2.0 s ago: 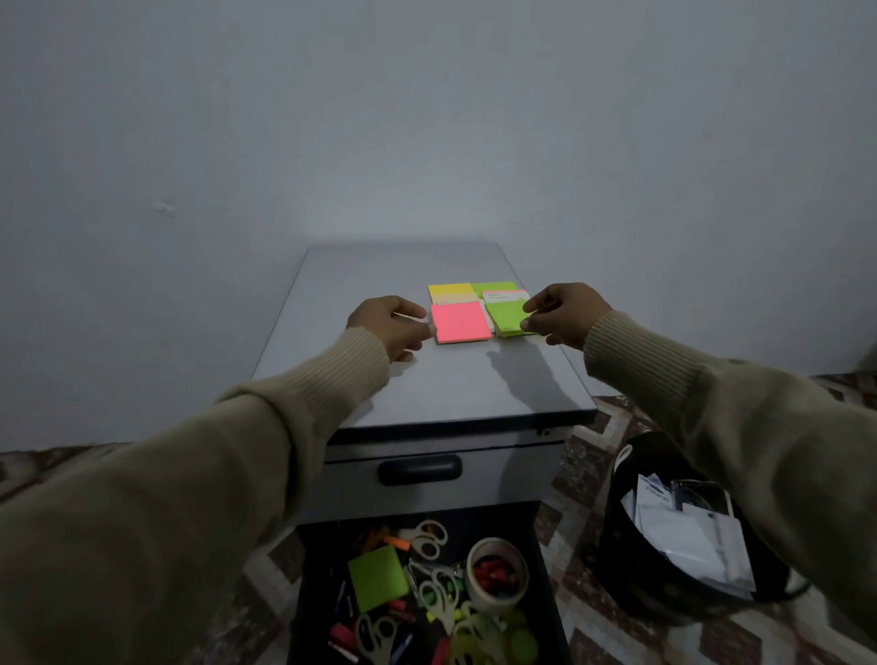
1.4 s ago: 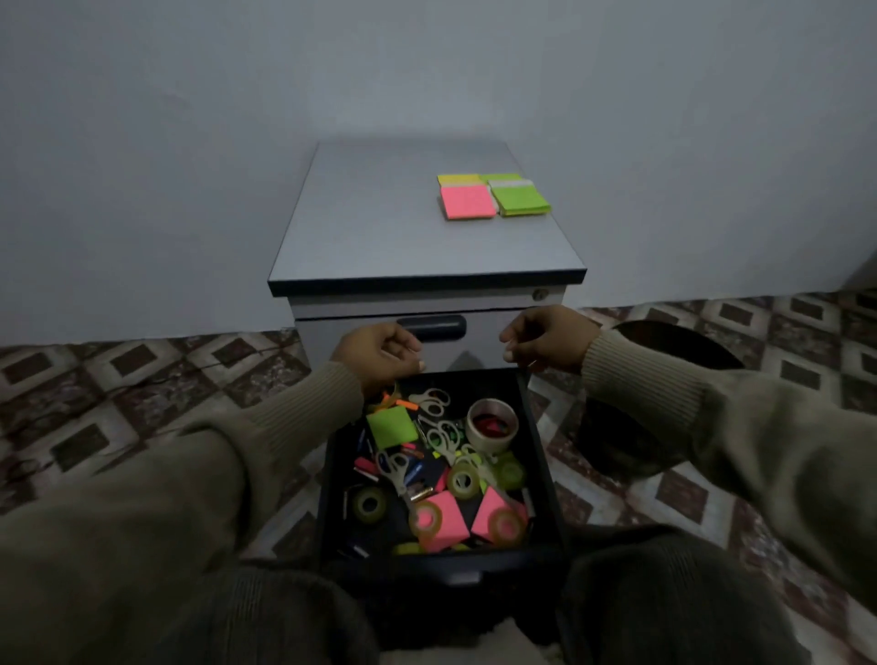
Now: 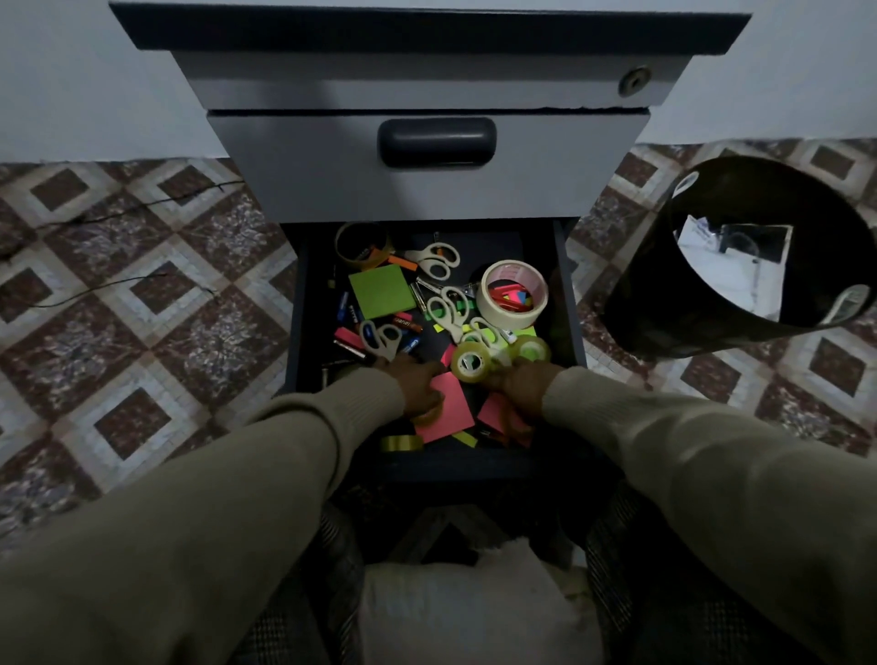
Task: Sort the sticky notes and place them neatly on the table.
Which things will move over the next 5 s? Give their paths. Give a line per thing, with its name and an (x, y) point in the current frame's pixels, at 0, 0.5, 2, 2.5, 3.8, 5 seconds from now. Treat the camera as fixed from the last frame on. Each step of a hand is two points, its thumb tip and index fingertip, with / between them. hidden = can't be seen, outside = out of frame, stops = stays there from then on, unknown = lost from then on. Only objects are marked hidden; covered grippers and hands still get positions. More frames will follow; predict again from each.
pink sticky note pad: (443, 409) (444, 417) outside outside outside outside
pink sticky note pad: (502, 415) (515, 391) outside outside outside outside
small yellow tape roll: (426, 407) (399, 416) stops
left hand: (443, 388)/(441, 362) (440, 394)/(431, 377) outside outside outside (382, 312)/(372, 300)
right hand: (519, 406)/(475, 378) (518, 363)/(514, 362) outside outside outside (530, 342)/(531, 331)

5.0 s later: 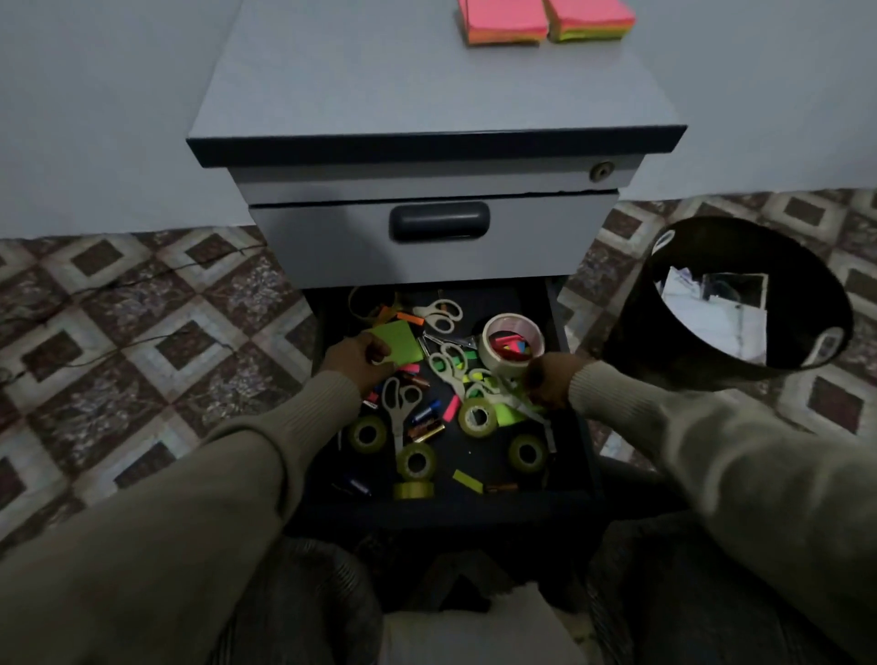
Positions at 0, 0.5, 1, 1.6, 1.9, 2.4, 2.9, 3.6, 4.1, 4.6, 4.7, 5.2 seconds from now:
green sticky note pad: (396, 344) (393, 345) (395, 345) (386, 335) (388, 332) (386, 334) (380, 331) (412, 291) (457, 102) (479, 19) (482, 20) (508, 12)
green sticky note pad: (502, 409) (502, 409) (502, 409) (511, 422) (505, 414) (476, 427) (450, 438) (526, 316) (614, 99) outside outside (594, 16)
left hand: (393, 365)/(383, 355) (393, 355)/(364, 343) (391, 355)/(369, 348) (370, 346)/(364, 341) (371, 344)/(365, 338) (368, 345)/(364, 339) (362, 343)/(361, 336) (376, 300)/(378, 284) (417, 119)/(413, 96) (451, 36)/(446, 13) (456, 35)/(449, 17) (490, 18)/(480, 3)
right hand: (529, 390)/(530, 379) (520, 379)/(526, 359) (509, 388)/(502, 377) (509, 381)/(505, 368) (523, 390)/(536, 371) (480, 402)/(487, 392) (466, 433)/(482, 405) (546, 295)/(551, 269) (650, 86)/(651, 73) outside outside outside

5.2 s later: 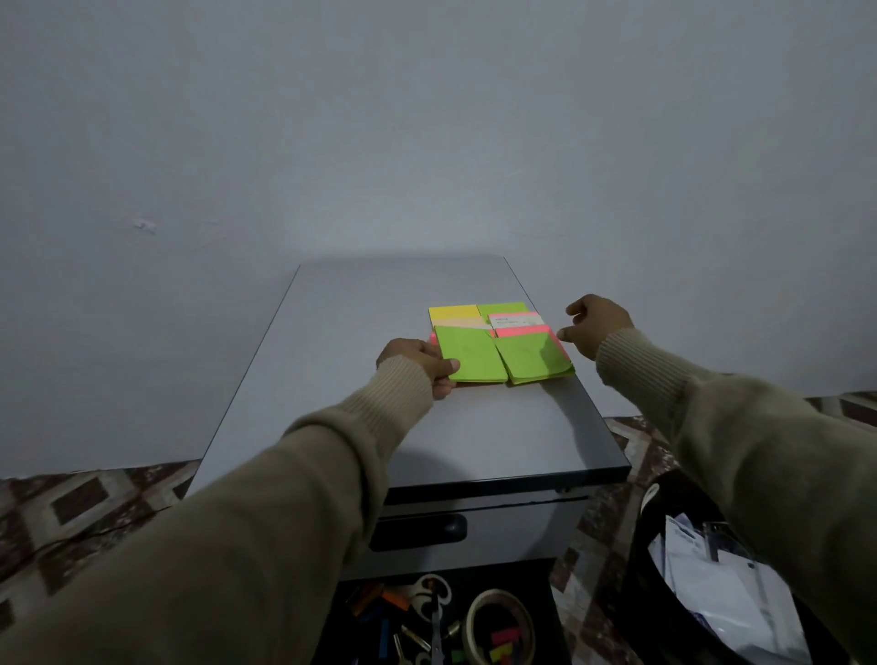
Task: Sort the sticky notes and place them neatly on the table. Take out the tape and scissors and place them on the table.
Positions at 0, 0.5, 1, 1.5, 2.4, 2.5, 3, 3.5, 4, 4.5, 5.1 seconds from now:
wide cream masking tape roll: (499, 628) (499, 628) (499, 628) (499, 628) (500, 632) (501, 633) (500, 646) outside (436, 621) (387, 400) (395, 312)
large thin yellowish tape ring: hidden hidden (348, 609) (348, 609) (348, 609) (349, 605) (364, 644) outside outside (267, 421) (305, 317)
left hand: (455, 367)/(445, 362) (444, 374)/(428, 368) (402, 565)/(388, 557) outside (360, 648)/(361, 594) (362, 638)/(367, 581) outside/(360, 644) outside outside (260, 426)/(258, 425) (295, 325)/(288, 324)
right hand: (560, 329)/(573, 308) (554, 347)/(564, 323) (514, 554)/(510, 515) outside outside/(489, 642) outside/(491, 652) outside/(506, 636) outside/(494, 653) outside/(466, 612) (404, 438)/(418, 402) (410, 325)/(413, 307)

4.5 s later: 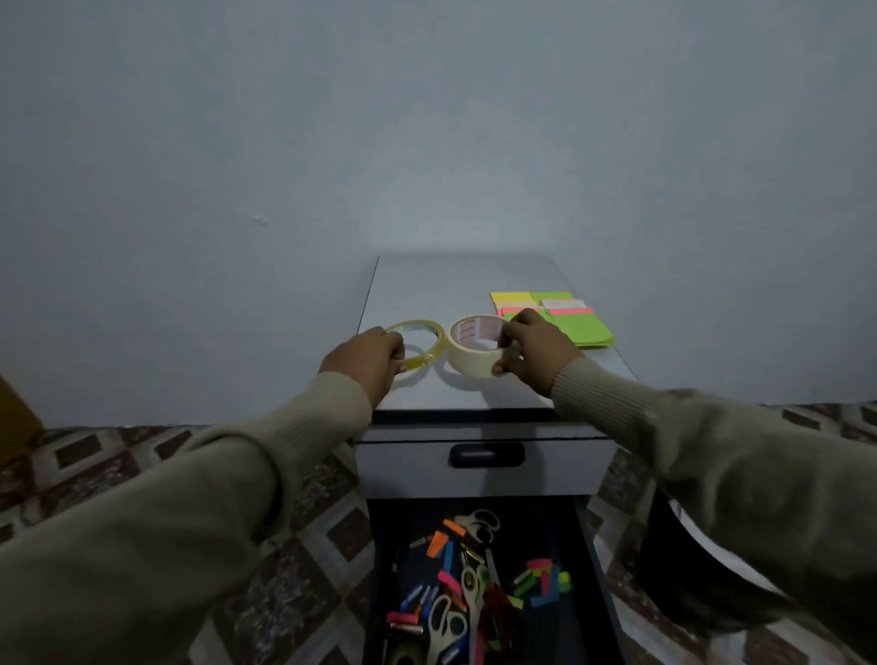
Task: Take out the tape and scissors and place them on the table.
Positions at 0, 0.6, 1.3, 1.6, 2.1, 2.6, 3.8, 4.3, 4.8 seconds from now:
wide cream masking tape roll: (480, 344) (469, 294) stops
large thin yellowish tape ring: (414, 344) (405, 290) (428, 299) stops
small yellow tape roll: outside outside outside outside outside outside outside (444, 649) (445, 488)
small yellow tape roll: outside outside outside outside outside outside outside (530, 639) (513, 481)
left hand: (403, 350)/(397, 352) (397, 296)/(390, 296) (424, 306)/(417, 299) (440, 316)/(426, 288) (466, 481)/(455, 451) (443, 635)/(439, 602) outside (441, 654)/(440, 629) (448, 512)/(447, 457)
right hand: (495, 367)/(502, 347) (481, 302)/(482, 289) (482, 292)/(494, 263) (488, 316)/(496, 288) (514, 475)/(515, 451) (547, 632)/(536, 608) outside/(516, 659) (534, 654)/(515, 605) (513, 508)/(505, 460)

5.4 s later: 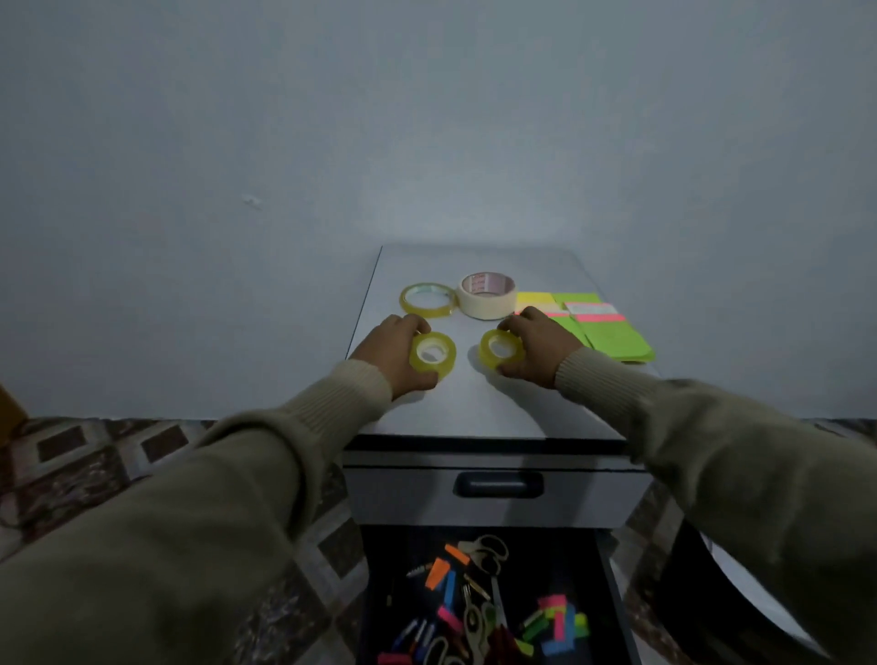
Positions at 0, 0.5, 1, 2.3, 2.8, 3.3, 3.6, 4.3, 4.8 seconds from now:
small yellow tape roll: (432, 354) (426, 332) (457, 323) stops
small yellow tape roll: (502, 350) (493, 323) stops
small yellow tape roll: outside outside outside outside outside outside outside (456, 549) (437, 378)
small yellow tape roll: outside outside outside outside outside outside outside (568, 548) (521, 370)
left hand: (436, 375)/(428, 327) (432, 347)/(420, 310) (461, 333)/(446, 302) outside/(494, 649) outside outside outside (460, 562)/(453, 503) (446, 401)/(437, 346)
right hand: (495, 368)/(499, 322) (487, 328)/(514, 284) (512, 331)/(529, 284) outside/(588, 649) outside outside outside (551, 555)/(516, 496) (509, 393)/(492, 340)

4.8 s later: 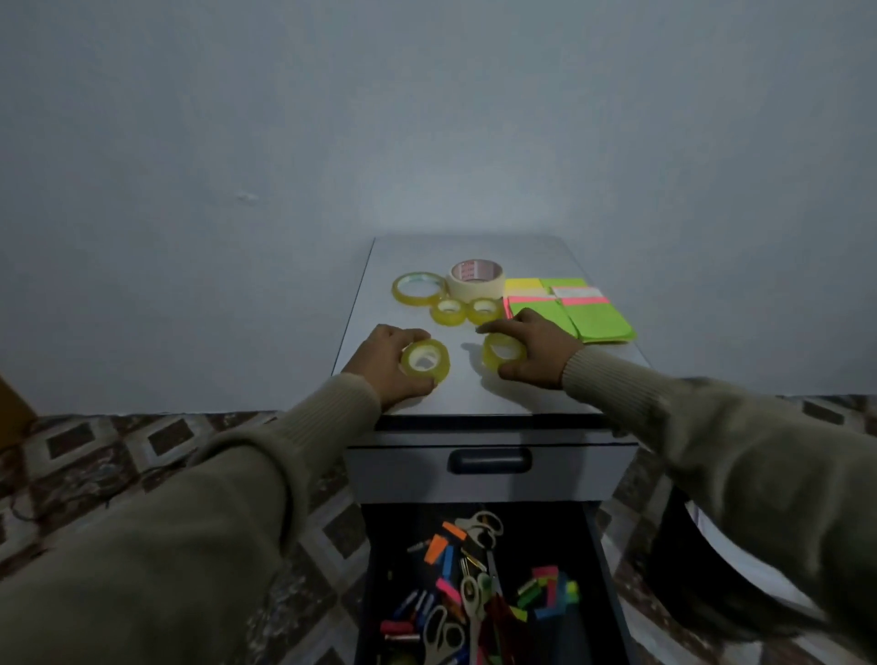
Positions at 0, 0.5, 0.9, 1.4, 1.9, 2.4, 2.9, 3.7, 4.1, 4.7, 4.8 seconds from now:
small yellow tape roll: (425, 359) (413, 320) (433, 303) (449, 294) stops
small yellow tape roll: (504, 350) (484, 301) stops
small yellow tape roll: outside outside outside outside outside outside outside outside outside (421, 618) (428, 571)
small yellow tape roll: outside outside outside outside outside outside outside outside outside (549, 596) (549, 558)
left hand: (435, 381)/(426, 331) (426, 333)/(403, 286) (441, 313)/(420, 269) (460, 309)/(428, 266) (479, 379)/(455, 326) (484, 577)/(468, 510) (426, 654)/(425, 606) outside outside (427, 619)/(421, 594) (429, 590)/(425, 559)
right hand: (495, 372)/(479, 323) (478, 308)/(496, 246) (481, 309)/(503, 245) (506, 313)/(524, 251) (516, 396)/(525, 320) (537, 602)/(523, 518) outside/(527, 636) outside outside (545, 606)/(535, 541) (544, 571)/(534, 504)

